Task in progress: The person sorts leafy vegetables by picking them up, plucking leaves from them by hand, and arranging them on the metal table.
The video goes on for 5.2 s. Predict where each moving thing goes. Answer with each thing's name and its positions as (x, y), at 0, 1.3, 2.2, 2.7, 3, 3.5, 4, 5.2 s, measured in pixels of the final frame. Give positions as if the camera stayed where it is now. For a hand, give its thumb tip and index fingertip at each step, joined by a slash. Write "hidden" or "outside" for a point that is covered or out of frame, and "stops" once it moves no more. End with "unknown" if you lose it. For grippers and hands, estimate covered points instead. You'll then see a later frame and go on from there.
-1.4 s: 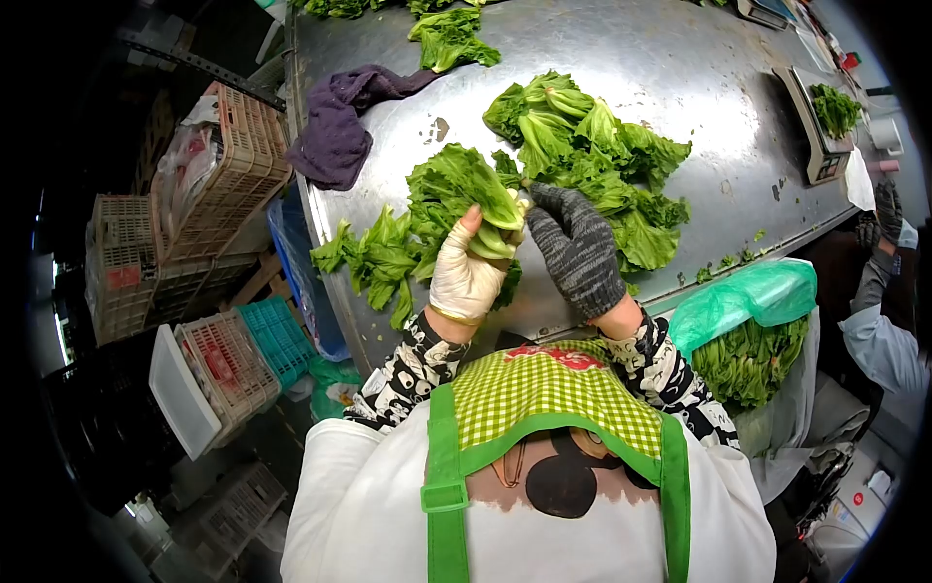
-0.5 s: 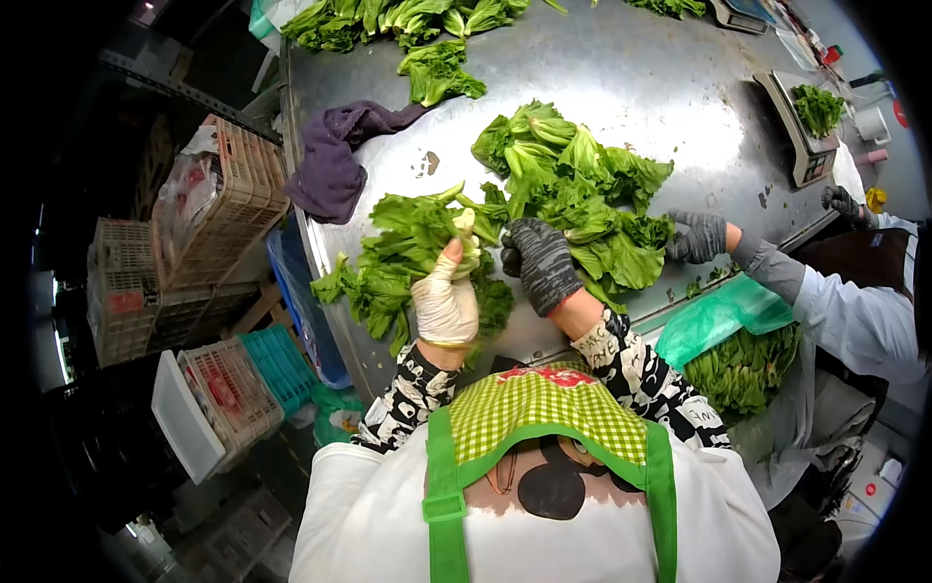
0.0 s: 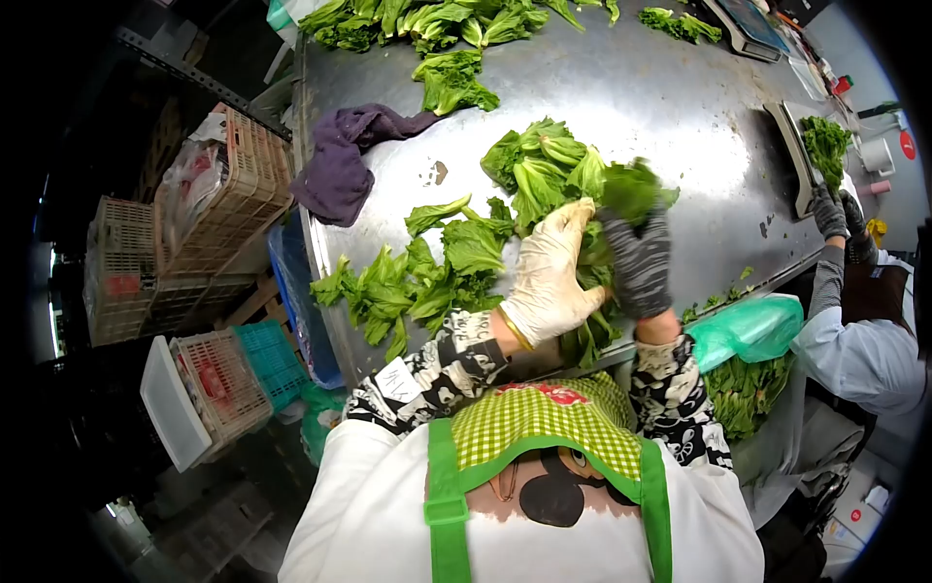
green lettuce bunch: (635, 189) (713, 210) stops
small lettuce head: hidden (483, 222) (474, 235) (452, 250) (446, 249) (447, 175) (447, 176) (423, 244)
slender lettuce head: hidden hidden hidden hidden hidden (543, 196) (545, 198) (429, 226)
left hand: (604, 272)/(583, 207) (495, 230)/(489, 223) (475, 245)/(485, 251) (458, 258)/(450, 247) (452, 252)/(458, 251) (476, 187)/(467, 179) (482, 203)/(476, 184) (440, 237)/(444, 222)
right hand: (601, 209)/(630, 169) (528, 237)/(525, 239) (506, 270)/(498, 273) (511, 245)/(505, 248) (496, 262)/(492, 256) (491, 284)/(493, 271) (539, 216)/(546, 187) (477, 269)/(484, 231)

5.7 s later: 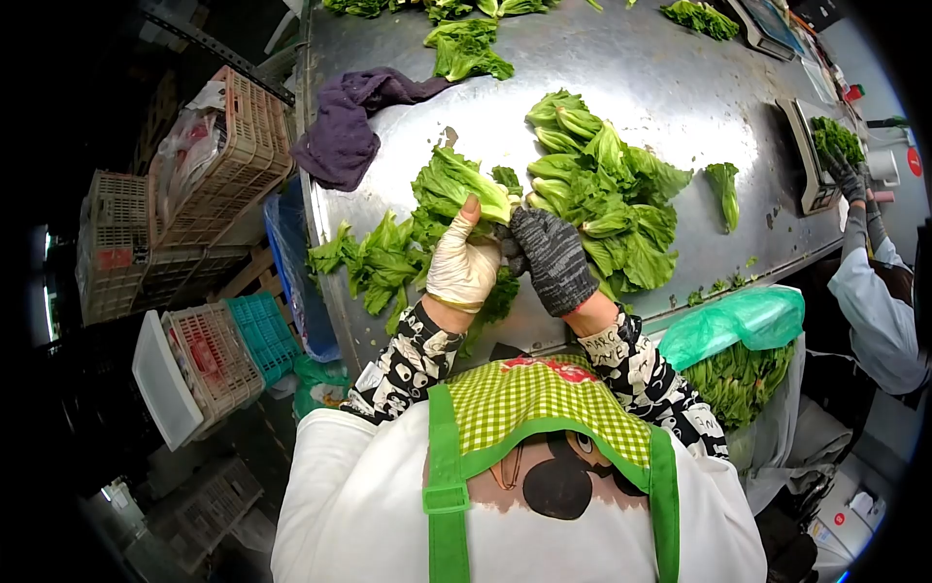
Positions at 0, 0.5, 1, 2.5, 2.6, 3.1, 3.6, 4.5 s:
slender lettuce head: (463, 187) (463, 193) (457, 187) (718, 173) stops
pale-stemmed lettuce head: hidden hidden hidden (512, 108) (502, 117) (526, 170) (519, 172) (479, 182)
left hand: (471, 197)/(487, 190) (481, 211)/(492, 196) (481, 211)/(489, 198) (502, 126)/(505, 128) (491, 138)/(501, 137) (508, 200)/(533, 192) (513, 208)/(534, 195) (490, 201)/(495, 202)
right hand: (514, 236)/(504, 228) (512, 230)/(511, 206) (511, 219)/(514, 209) (651, 182)/(668, 160) (613, 190)/(624, 167) (555, 191)/(557, 172) (546, 210)/(551, 192) (515, 217)/(522, 196)

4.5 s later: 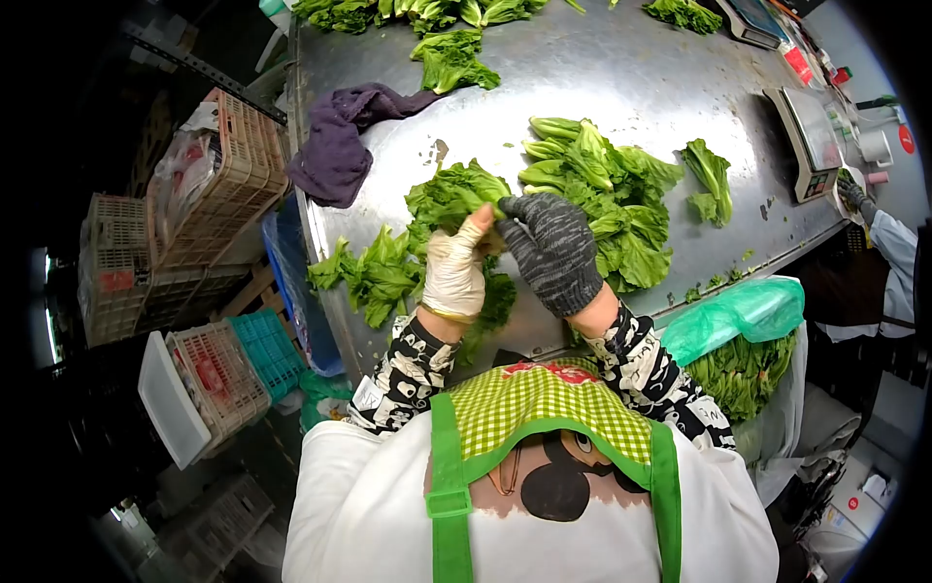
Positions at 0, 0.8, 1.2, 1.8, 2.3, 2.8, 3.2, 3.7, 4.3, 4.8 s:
pale-stemmed lettuce head: (469, 194) (463, 212) (460, 217) (481, 168) (496, 136) (465, 174) (438, 212) (473, 244) hidden hidden
broad-leafed lettuce head: hidden (566, 169) (566, 169) (566, 169) (566, 169) (550, 151) (462, 140) (461, 167) (444, 191) (409, 203)
left hand: (481, 212)/(486, 212) (458, 210)/(466, 206) (481, 221)/(463, 209) (541, 178)/(543, 151) (507, 157)/(505, 124) (521, 175)/(523, 147) (440, 177)/(465, 163) (466, 211)/(482, 197) (475, 215)/(468, 206) (437, 230)/(440, 208)
right hand: (506, 226)/(512, 205) (522, 215)/(514, 213) (515, 220)/(505, 215) (502, 277)/(508, 266) (498, 282)/(505, 272) (506, 293)/(511, 274) (507, 241)/(504, 226) (511, 208)/(511, 196) (506, 211)/(506, 204) (480, 230)/(470, 222)

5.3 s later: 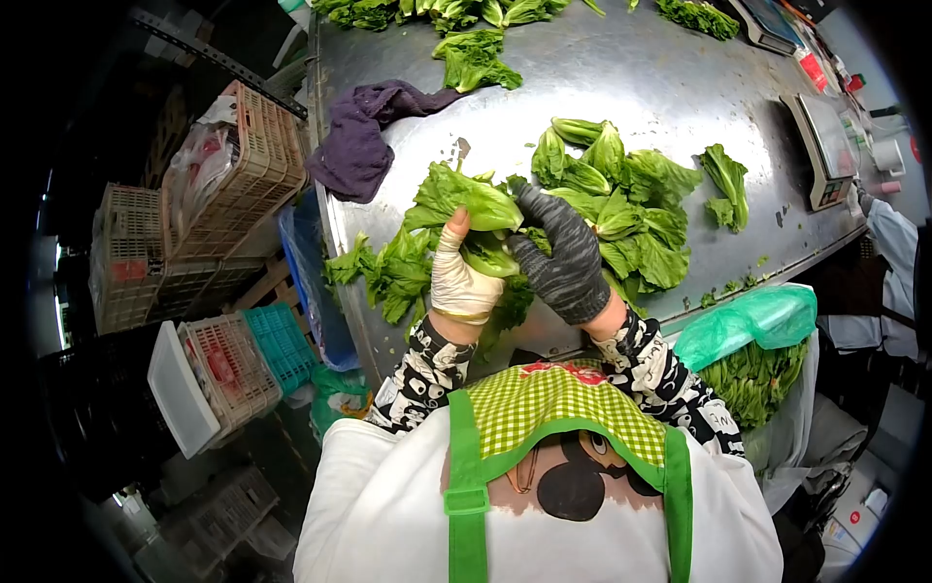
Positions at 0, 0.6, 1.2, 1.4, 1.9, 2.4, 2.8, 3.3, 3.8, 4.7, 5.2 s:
pale-stemmed lettuce head: (486, 255) (488, 259) (490, 264) (495, 260) (477, 258) (503, 266) (504, 272) hidden hidden hidden hidden
broad-leafed lettuce head: (463, 201) (465, 228) (457, 207) (454, 211) (443, 221) (480, 218) (479, 226) (516, 202) (780, 167) (771, 179) (769, 180)
left hand: (456, 208)/(481, 192) (492, 233)/(485, 214) (465, 214)/(478, 210) (481, 221)/(483, 210) (455, 218)/(466, 208) (491, 226)/(501, 210) (489, 230)/(493, 205) (546, 238)/(535, 198) (550, 212)/(556, 188) (555, 228)/(560, 216) (526, 236)/(532, 224)
right hand: (518, 231)/(520, 194) (523, 235)/(525, 207) (504, 239)/(509, 205) (512, 233)/(514, 214) (512, 219)/(518, 201) (527, 240)/(527, 209) (526, 255)/(524, 220) (534, 271)/(565, 189) (762, 179)/(769, 171) (733, 182)/(742, 179) (763, 207)/(771, 201)

